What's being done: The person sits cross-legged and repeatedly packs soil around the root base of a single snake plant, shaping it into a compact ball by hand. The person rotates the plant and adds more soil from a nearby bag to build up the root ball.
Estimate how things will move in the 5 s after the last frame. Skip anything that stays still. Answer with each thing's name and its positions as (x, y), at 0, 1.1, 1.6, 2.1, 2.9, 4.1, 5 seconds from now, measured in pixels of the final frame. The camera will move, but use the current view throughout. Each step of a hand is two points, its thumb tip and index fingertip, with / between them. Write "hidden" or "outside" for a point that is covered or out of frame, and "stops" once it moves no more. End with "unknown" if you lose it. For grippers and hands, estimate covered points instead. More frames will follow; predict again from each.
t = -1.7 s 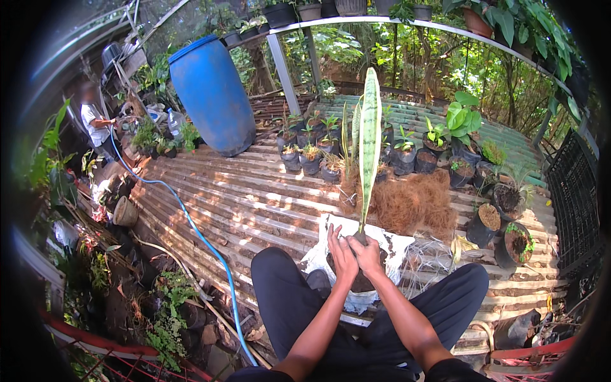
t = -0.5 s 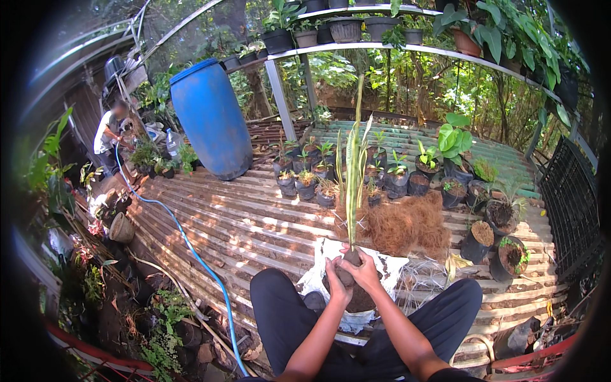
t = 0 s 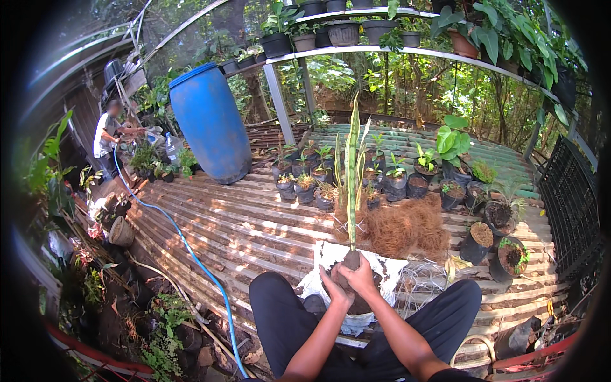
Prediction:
snake plant with soil root ball: (352, 258) (351, 260) (350, 261) (350, 262) (350, 259) (366, 260) (357, 270)
right hand: (336, 269)/(345, 258) (335, 273)/(342, 261) (336, 275)/(340, 264) (338, 272)/(340, 260) (337, 270)/(341, 263) (355, 252)/(355, 257) (359, 245)/(356, 255)

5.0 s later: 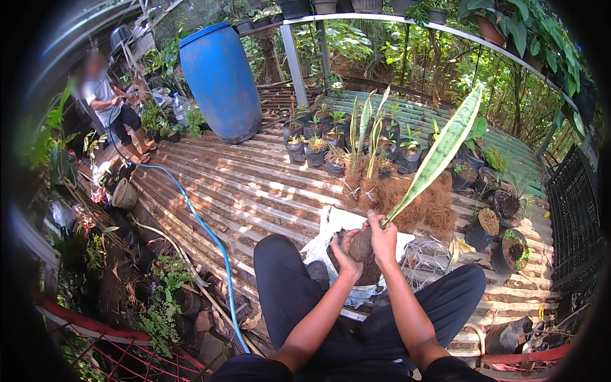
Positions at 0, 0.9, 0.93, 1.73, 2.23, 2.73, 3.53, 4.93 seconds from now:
snake plant with soil root ball: (366, 240) (362, 245) (362, 245) (362, 241) (358, 245) (363, 252) (374, 229) (327, 232)
left hand: (331, 235)/(357, 231) (329, 240)/(357, 235) (330, 240)/(356, 235) (329, 236)/(354, 232) (335, 236)/(353, 232) (347, 237)/(363, 238) (342, 226)/(359, 228) (309, 225)/(320, 233)
right hand: (370, 213)/(366, 224) (366, 219)/(363, 226) (362, 220)/(361, 225) (370, 214)/(367, 226) (363, 219)/(362, 231) (359, 222)/(361, 239) (364, 222)/(369, 220) (344, 273)/(357, 259)

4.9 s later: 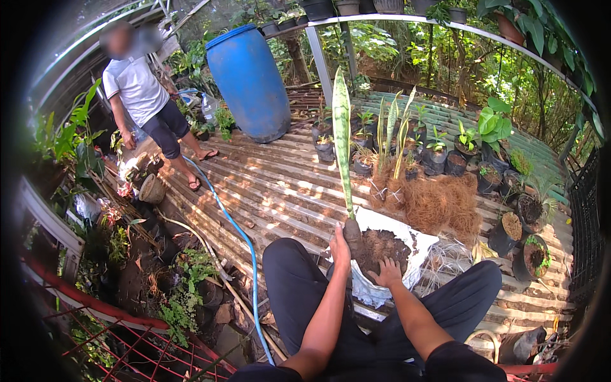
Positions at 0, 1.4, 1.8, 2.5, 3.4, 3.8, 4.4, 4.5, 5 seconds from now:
snake plant with soil root ball: (352, 230) (371, 186) (373, 193) (362, 204) (366, 203) stops
clump of damp soil: hidden (390, 245) (395, 236) (390, 235) (396, 227) (397, 230) (399, 225) (394, 223) (402, 216)
left hand: (335, 223)/(346, 231) (357, 174)/(374, 182) (357, 180)/(375, 186) (348, 193)/(365, 201) (351, 192)/(369, 199) (355, 193)/(372, 200) stops
right hand: (368, 273)/(381, 259) (392, 224)/(388, 232) (398, 220)/(395, 231) (389, 217)/(387, 224) (402, 210)/(394, 220) (402, 210)/(397, 221) (403, 210)/(399, 220) (403, 208)/(394, 214) (407, 207)/(397, 209)

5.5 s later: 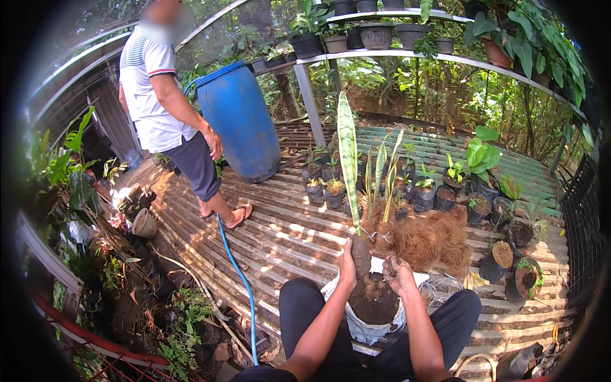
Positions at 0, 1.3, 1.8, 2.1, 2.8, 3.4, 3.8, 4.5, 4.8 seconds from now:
snake plant with soil root ball: (360, 249) (355, 260) (357, 262) (362, 260) (371, 260) (386, 249) (390, 229) (418, 234) (421, 230)
clump of damp soil: (390, 265) (393, 271) (395, 274) (397, 266) (404, 268) (420, 259) (427, 249) (445, 246) (446, 241)
left hand: (346, 240)/(363, 245) (339, 251)/(357, 254) (342, 252)/(360, 254) (346, 252)/(365, 253) (364, 253)/(374, 254) (378, 237)/(389, 243) (382, 215)/(393, 222) (414, 222)/(422, 227) (427, 233)/(424, 227)
right hand: (391, 257)/(387, 258) (397, 259)/(389, 262) (396, 261)/(392, 263) (397, 264)/(394, 256) (410, 257)/(402, 257) (415, 256)/(414, 251) (427, 237)/(423, 239) (453, 233)/(447, 234) (456, 235)/(448, 230)

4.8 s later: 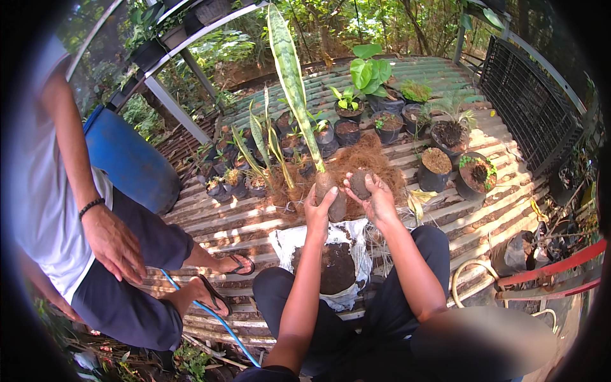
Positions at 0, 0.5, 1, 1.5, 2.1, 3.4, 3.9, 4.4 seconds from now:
snake plant with soil root ball: (327, 187) (330, 185) (344, 177) (353, 192) (356, 192) (348, 200) (328, 204) (295, 221)
left hand: (332, 189)/(328, 181) (339, 188)/(335, 179) (350, 180)/(345, 172) (360, 196)/(354, 181) (313, 190)/(337, 185) (307, 205)/(341, 194) (291, 214)/(326, 203) (264, 236)/(296, 218)
right hand: (369, 174)/(358, 171) (376, 166)/(363, 167) (358, 182)/(357, 166) (369, 169)/(355, 163) (343, 186)/(346, 184) (334, 189)/(342, 189) (313, 212)/(322, 187) (284, 244)/(277, 216)

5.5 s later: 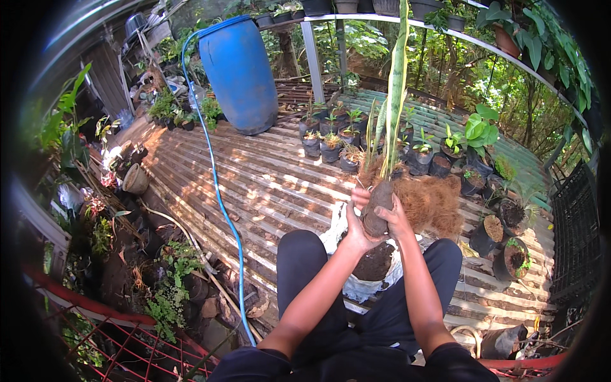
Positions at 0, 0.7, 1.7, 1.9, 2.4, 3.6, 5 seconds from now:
snake plant with soil root ball: (381, 198) (384, 205) (383, 207) (380, 200) (383, 203) (389, 200) (384, 211)
left hand: (350, 198)/(385, 197) (348, 205)/(378, 198) (338, 207)/(373, 197) (331, 207)/(369, 199) (333, 206)/(369, 198) (337, 205)/(373, 202) (355, 206)/(383, 204)

